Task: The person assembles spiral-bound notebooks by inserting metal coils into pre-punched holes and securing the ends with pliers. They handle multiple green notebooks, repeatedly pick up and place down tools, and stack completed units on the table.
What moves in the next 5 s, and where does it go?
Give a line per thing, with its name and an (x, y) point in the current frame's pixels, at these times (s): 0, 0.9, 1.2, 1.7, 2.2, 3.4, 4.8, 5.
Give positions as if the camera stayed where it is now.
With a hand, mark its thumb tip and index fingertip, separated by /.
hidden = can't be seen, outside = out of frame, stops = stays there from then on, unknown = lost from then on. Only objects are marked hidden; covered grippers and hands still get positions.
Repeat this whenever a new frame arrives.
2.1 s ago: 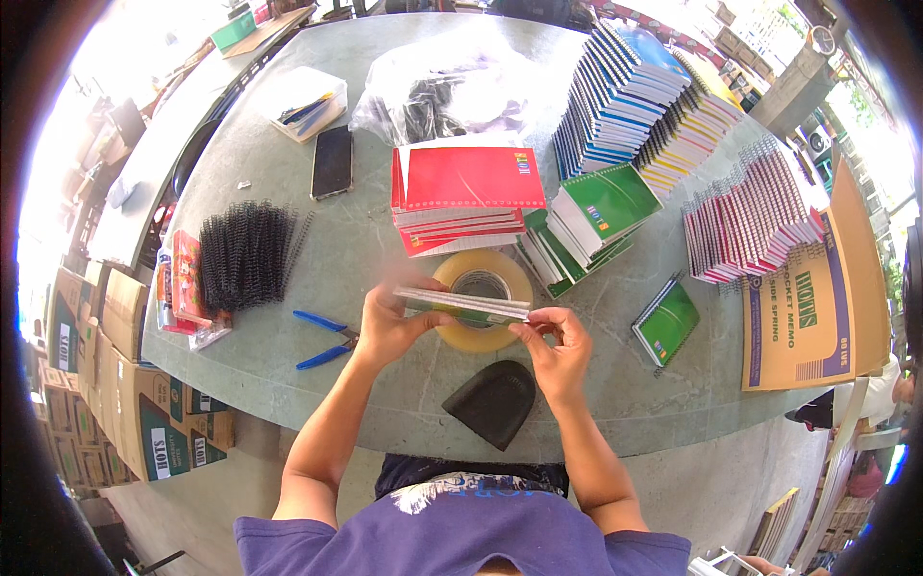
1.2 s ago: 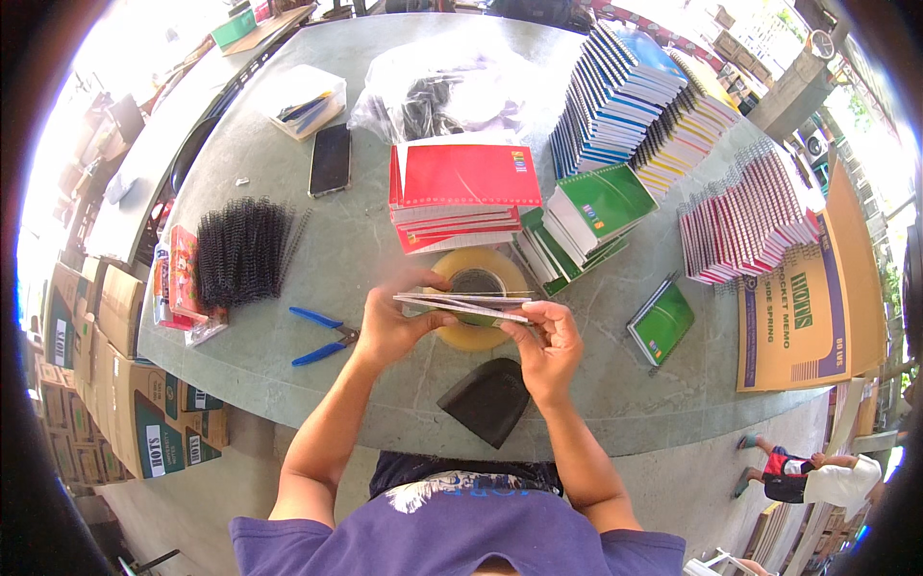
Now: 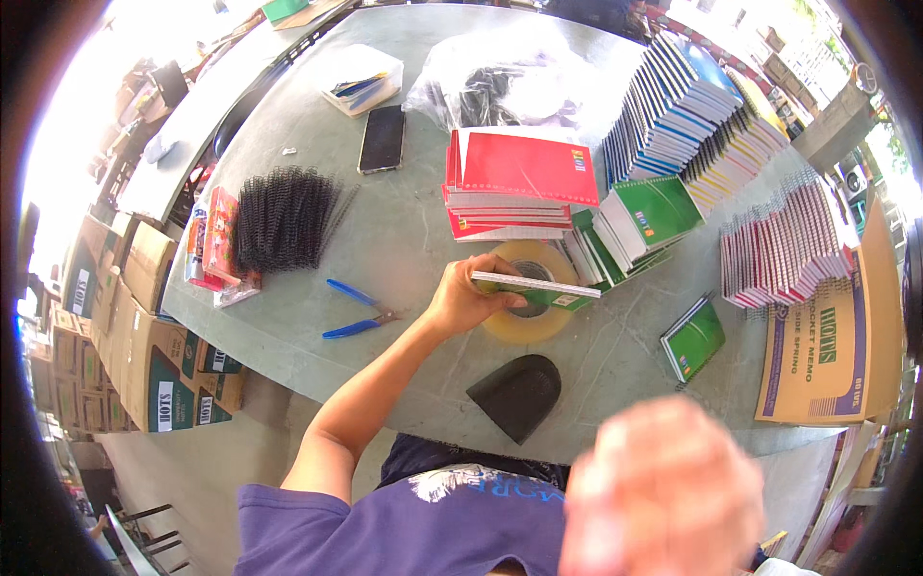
green pocket notebook: (537, 291) (528, 287) (526, 288) (534, 302) (521, 299) (511, 289) (501, 283) (502, 282)
black spiral coil: hidden hidden hidden hidden hidden (352, 215) (471, 276) (473, 275)
left hand: (516, 303)/(512, 280) (509, 297)/(514, 266) (511, 299)/(508, 277) (523, 317)/(518, 288) (513, 315)/(515, 294) (367, 191)/(370, 193) (464, 283)/(461, 263) (468, 283)/(461, 259)
right hand: (634, 509)/(650, 459) (557, 302)/(566, 265) (558, 294)/(577, 253) (535, 316)/(542, 296) (519, 299)/(543, 264) (513, 280)/(509, 267) (489, 281)/(496, 266) (494, 281)/(501, 258)

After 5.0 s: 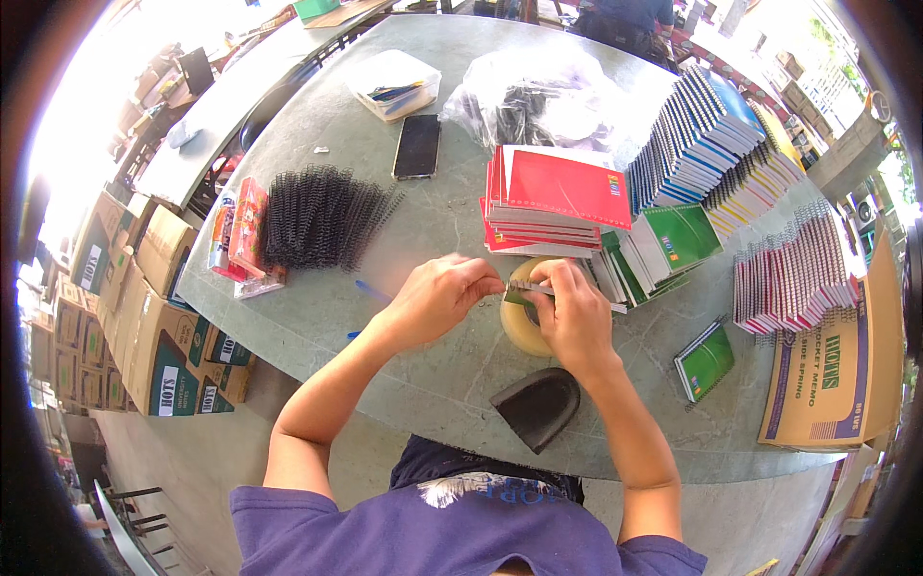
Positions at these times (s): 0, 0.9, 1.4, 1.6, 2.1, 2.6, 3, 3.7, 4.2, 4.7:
green pocket notebook: (534, 295) (561, 308) (536, 306) (540, 300) (541, 302) (548, 301) (563, 302) (567, 311) (581, 315) (589, 320)
black spiral coil: (506, 287) (497, 284) (480, 282) (469, 288) (478, 275) (474, 256) (499, 268) (524, 284) (544, 278) (532, 282)
blue-handled pliers: (375, 310) (375, 310) (375, 310) (391, 326) (485, 304) (490, 304) (457, 320) stops
black rubber pad: (538, 408) (511, 320) (492, 401) (492, 401) (492, 401) (492, 401) (502, 402) (526, 323) (550, 309) (565, 306)
left hand: (501, 294)/(496, 271) (492, 305)/(510, 285) (463, 373)/(480, 330) (369, 341)/(400, 301) (467, 331)/(475, 283) (471, 321)/(465, 297) (497, 386)/(498, 355) (495, 307)/(512, 286) (525, 291)/(542, 266) (545, 293)/(563, 269)
right hand: (525, 294)/(534, 272) (581, 303)/(581, 294) (536, 299)/(539, 278) (529, 290)/(539, 279) (528, 294)/(538, 275) (530, 294)/(538, 276) (580, 310)/(583, 296) (583, 319)/(588, 305) (586, 324)/(588, 304) (585, 329)/(584, 305)

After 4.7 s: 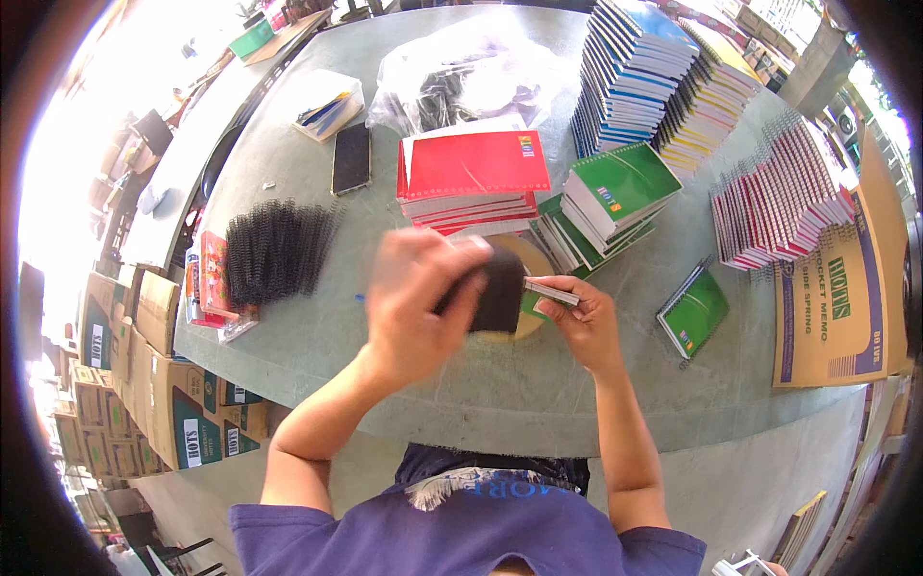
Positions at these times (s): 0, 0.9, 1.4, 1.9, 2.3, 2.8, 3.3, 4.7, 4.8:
green pocket notebook: (539, 295) (507, 293) (524, 297) (519, 302) (499, 294) (506, 295) (505, 291) (491, 285) (496, 285)
black spiral coil: (458, 271) (445, 282) (465, 297) (478, 295) (452, 288) (472, 287) (477, 279) stops
black rubber pad: (487, 291) (492, 410) (492, 410) (492, 410) (492, 410) (499, 365) (517, 357) (512, 394) (512, 394)
left hand: (467, 282)/(472, 253) outside (500, 313)/(511, 285) (502, 307)/(490, 291) (524, 357)/(512, 326) (496, 333)/(511, 316) (507, 318)/(521, 293) (552, 314)/(563, 297) (548, 314)/(559, 297)
right hand: (537, 305)/(531, 280) (545, 294)/(537, 280) (538, 297)/(534, 275) (535, 303)/(530, 285) (536, 298)/(531, 280) (545, 299)/(540, 284) (548, 306)/(538, 284) (555, 308)/(555, 295) (552, 309)/(552, 295)

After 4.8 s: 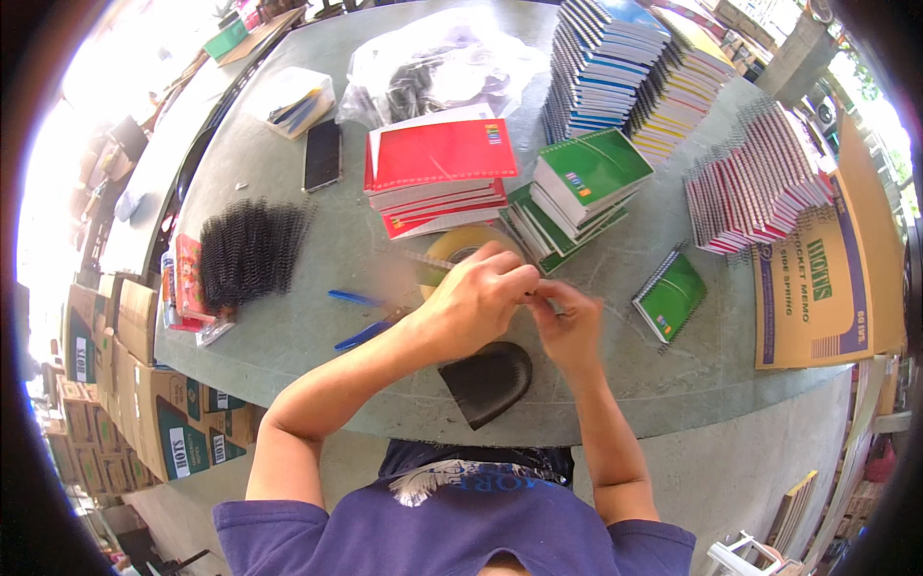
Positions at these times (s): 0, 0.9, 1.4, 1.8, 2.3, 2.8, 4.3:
green pocket notebook: (469, 275) (681, 300) (667, 296) stops
green pocket notebook: (596, 167) (596, 167) (596, 167) (596, 166) (533, 283) (475, 284) (440, 277)
black spiral coil: (447, 265) (688, 328) (679, 324) (689, 319) (689, 319) hidden hidden
left hand: (521, 302)/(532, 284) (638, 371)/(669, 327) (552, 350)/(569, 314) (522, 360)/(530, 334) (516, 303)/(513, 258) (461, 300)/(460, 283) (402, 283)/(404, 267)
right hand: (526, 297)/(525, 283) (686, 310)/(696, 302) (677, 306)/(696, 302) (576, 208)/(580, 176) (591, 312)/(594, 289) (484, 280)/(491, 255) (456, 277)/(438, 259)

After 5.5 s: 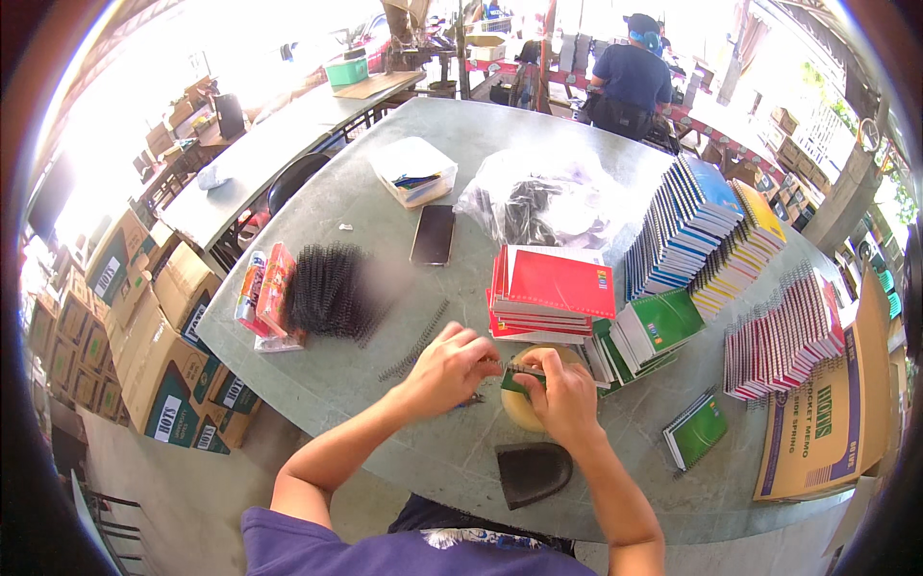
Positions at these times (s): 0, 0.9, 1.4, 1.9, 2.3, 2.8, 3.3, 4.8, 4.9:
green pocket notebook: (528, 380) (553, 392) (554, 388) (556, 387) (549, 393) (532, 391) (535, 392) (545, 392) (559, 398)
black spiral coil: (502, 366) (502, 369) (503, 363) (513, 363) (495, 368) (486, 371) (488, 363) (514, 372) (538, 381)
blue-handled pliers: (464, 400) (464, 400) (464, 400) (464, 400) (464, 400) (455, 400) (489, 392) (431, 389) (431, 389)
black rubber pad: (534, 472) (517, 408) (520, 416) (516, 416) (517, 426) (494, 473) (494, 473) (519, 469) (503, 376)
left hand: (499, 367)/(496, 358) (505, 384)/(518, 365) (513, 390)/(522, 372) (508, 410)/(519, 391) (511, 389)/(519, 374) (450, 422)/(469, 385) (479, 415)/(477, 386) (515, 455)/(533, 427) (502, 374)/(513, 348)
right hand: (522, 375)/(531, 368) (570, 391)/(567, 381) (572, 383)/(571, 375) (575, 383)/(575, 377) (579, 388)/(576, 384) (536, 387)/(543, 369) (534, 384)/(544, 378) (566, 399)/(568, 387) (570, 400)/(570, 388)

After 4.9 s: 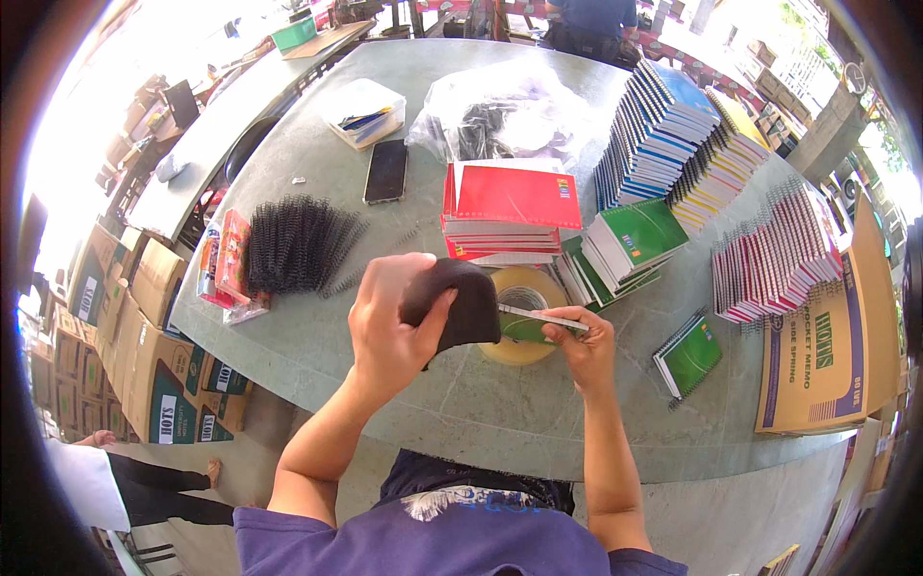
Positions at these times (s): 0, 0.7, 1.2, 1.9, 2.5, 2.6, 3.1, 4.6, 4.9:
green pocket notebook: (531, 325) (523, 325) (533, 320) (528, 319) (537, 332) (540, 332) (553, 333) (691, 350) (687, 349)
black spiral coil: (505, 308) (484, 307) (507, 305) (512, 303) (537, 329) (545, 329) (558, 332) hidden hidden
black rubber pad: (454, 305) (496, 377) (515, 368) (519, 401) (516, 410) stops
left hand: (457, 304)/(462, 272) (497, 347)/(507, 327) (510, 330)/(526, 309) (528, 380)/(542, 360) (536, 340)/(534, 314) (541, 340)/(539, 316) (563, 343)/(570, 323) (549, 390)/(565, 369) (540, 385)/(553, 369)
right hand: (543, 327)/(542, 314) (543, 327)/(544, 314) (548, 331)/(546, 313) (543, 339)/(538, 312) (563, 340)/(559, 321) (566, 339)/(562, 321) (563, 344)/(564, 329) (664, 376)/(674, 355) (664, 373)/(674, 357)

